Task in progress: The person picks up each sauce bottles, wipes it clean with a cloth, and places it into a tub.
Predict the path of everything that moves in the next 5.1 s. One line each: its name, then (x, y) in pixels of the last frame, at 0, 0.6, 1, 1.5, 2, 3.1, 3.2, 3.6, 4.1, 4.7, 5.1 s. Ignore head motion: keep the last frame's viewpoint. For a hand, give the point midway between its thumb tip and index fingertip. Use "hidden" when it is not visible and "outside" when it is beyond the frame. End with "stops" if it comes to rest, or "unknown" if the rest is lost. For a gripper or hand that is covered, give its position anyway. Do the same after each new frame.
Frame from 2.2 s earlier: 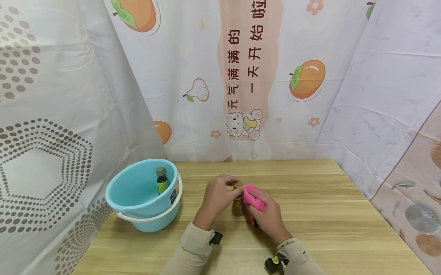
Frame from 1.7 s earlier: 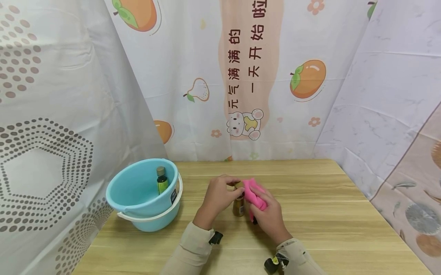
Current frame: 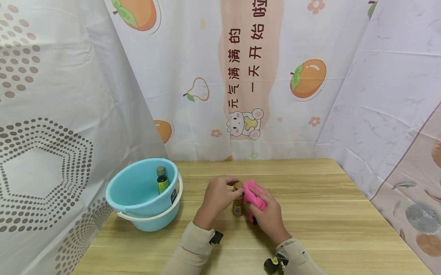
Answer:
brown sauce bottle with gold cap: (238, 199) (239, 199) (238, 199) (237, 199) (230, 188) (185, 162) (181, 162) (160, 158) (159, 169) (164, 175) (168, 175)
pink cloth: (254, 198) (253, 197) (253, 200) (251, 203) (251, 202) (280, 198) (283, 198) (292, 198) (294, 198) stops
left hand: (241, 187) (242, 187) (242, 187) (240, 186) (231, 175) (181, 145) (176, 144) (154, 138) (154, 151) (161, 163) (163, 167)
right hand: (247, 197) (247, 197) (247, 201) (248, 206) (249, 205) (278, 201) (281, 201) (290, 201) (292, 201) stops

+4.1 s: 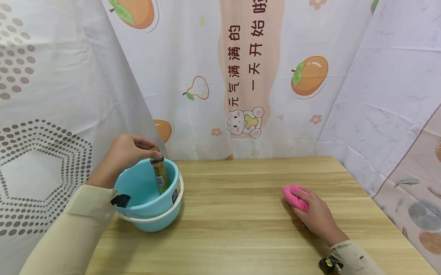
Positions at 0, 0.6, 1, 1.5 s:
brown sauce bottle with gold cap: (160, 170) (165, 175) (169, 175) hidden
left hand: (154, 151) (162, 164) (164, 168) unknown

